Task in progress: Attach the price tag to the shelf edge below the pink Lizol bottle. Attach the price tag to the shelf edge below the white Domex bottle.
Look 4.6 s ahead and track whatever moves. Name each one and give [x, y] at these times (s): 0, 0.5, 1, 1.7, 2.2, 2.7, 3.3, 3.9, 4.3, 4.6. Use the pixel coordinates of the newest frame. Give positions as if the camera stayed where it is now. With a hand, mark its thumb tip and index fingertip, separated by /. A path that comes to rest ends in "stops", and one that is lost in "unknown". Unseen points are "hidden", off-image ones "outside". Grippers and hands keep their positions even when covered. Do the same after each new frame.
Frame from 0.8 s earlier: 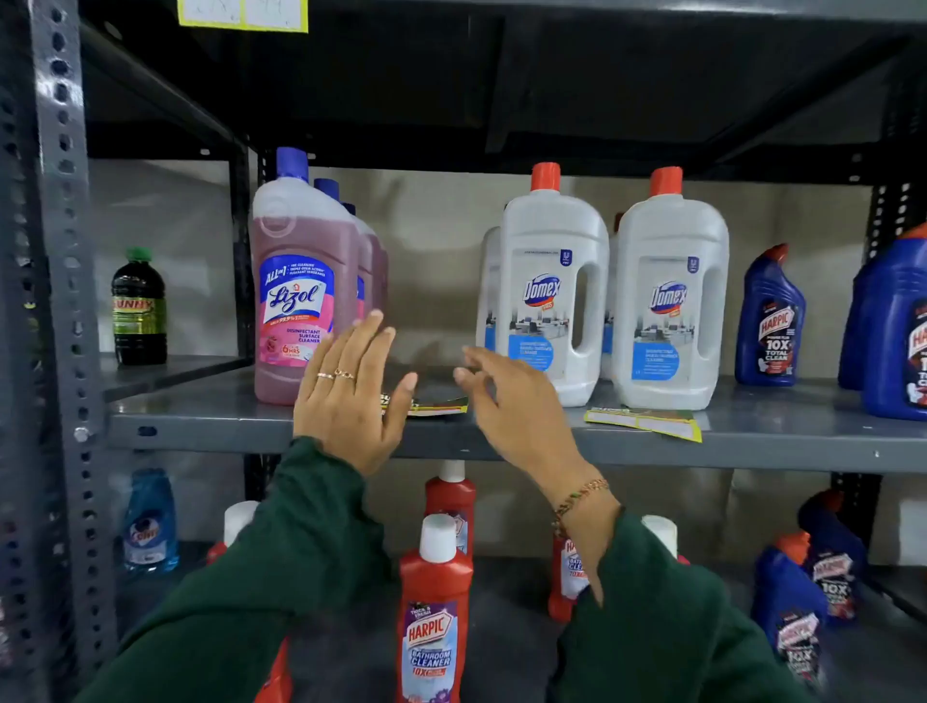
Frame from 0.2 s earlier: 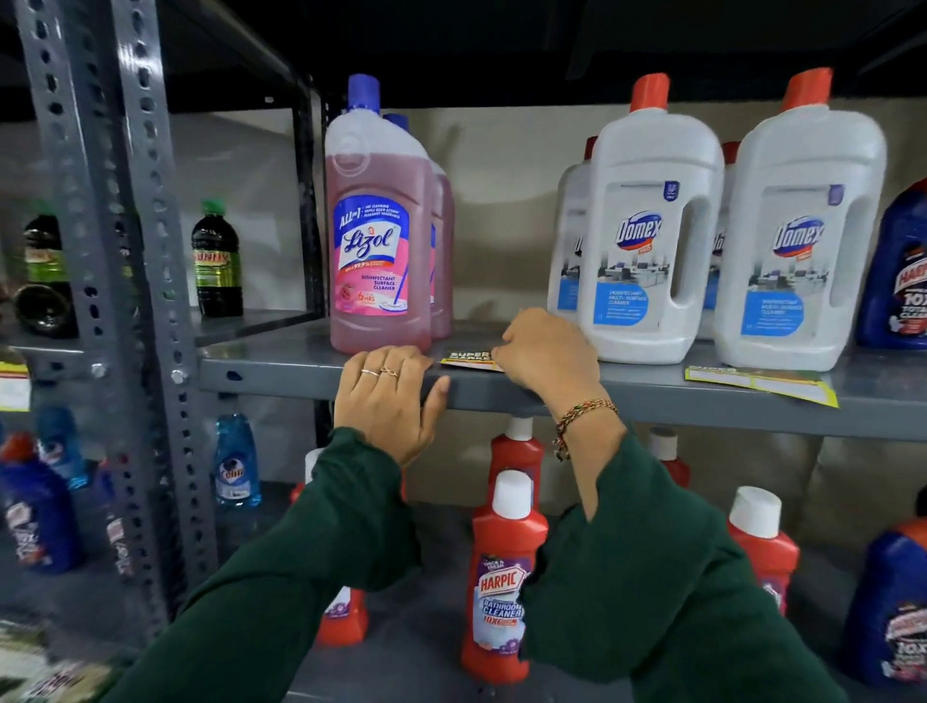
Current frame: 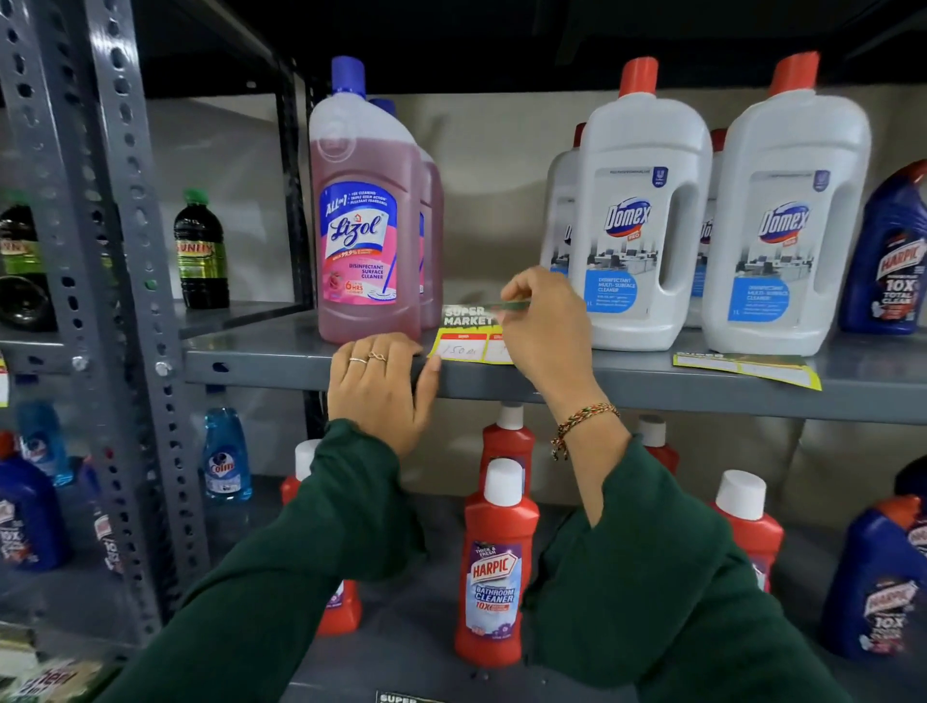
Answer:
yellow price tag marked 150 / 75: [475, 335] [423, 384] [382, 419] [382, 399] [379, 397] [413, 400] stops
yellow price tag marked 200 / 160: [749, 370] [749, 370] [749, 370] [749, 370] [749, 370] [749, 370] [720, 367] [763, 414] [758, 441] [752, 422]
left hand: [432, 346]/[408, 355] [407, 341]/[402, 344] [373, 378]/[369, 380] [372, 362]/[362, 367] [363, 348]/[349, 314] [398, 332]/[417, 299] [681, 377]/[656, 387] [732, 374]/[730, 380] [719, 414]/[722, 408] [715, 378]/[720, 385]
right hand: [505, 312]/[503, 293] [444, 357]/[441, 352] [402, 379]/[429, 382] [398, 354]/[430, 356] [433, 355]/[429, 313] [553, 335]/[529, 299] [795, 352]/[802, 327] [811, 376]/[791, 360] [786, 393]/[803, 401] [789, 368]/[799, 372]

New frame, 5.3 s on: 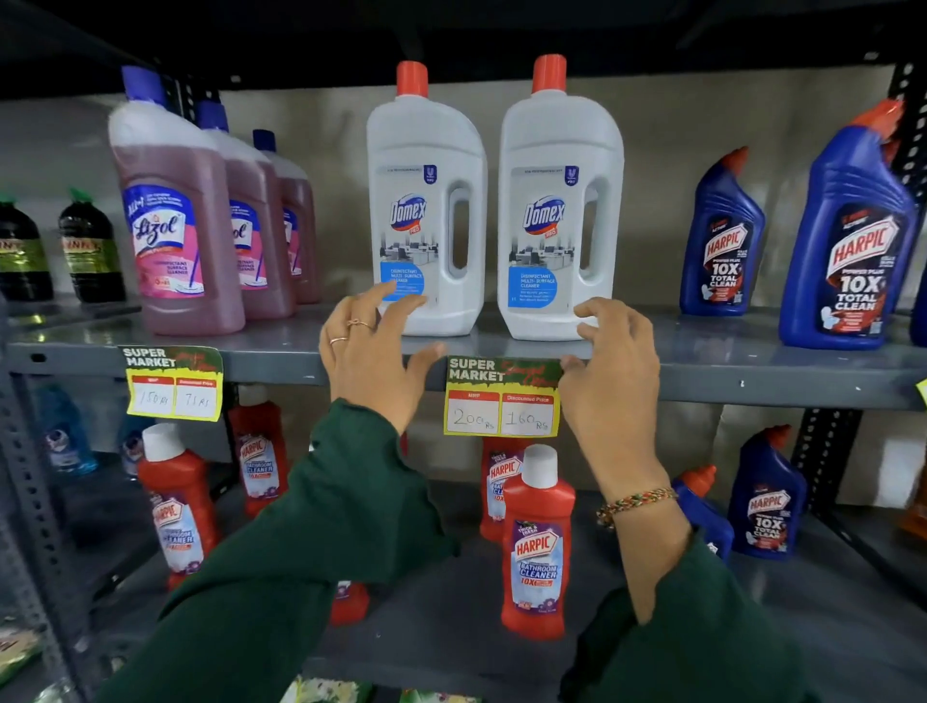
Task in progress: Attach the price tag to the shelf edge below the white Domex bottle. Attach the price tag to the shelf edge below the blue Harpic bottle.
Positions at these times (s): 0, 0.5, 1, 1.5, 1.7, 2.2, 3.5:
yellow price tag marked 120 / 100: [923, 391] [923, 391] outside [920, 415] outside outside outside
left hand: [437, 346]/[416, 301] [641, 331]/[631, 309] [848, 382]/[797, 372] [833, 371]/[790, 362] [887, 367]/[840, 345] outside/[907, 372] [895, 362]/[869, 309]
right hand: [574, 358]/[575, 307] [741, 341]/[739, 298] outside outside outside outside outside

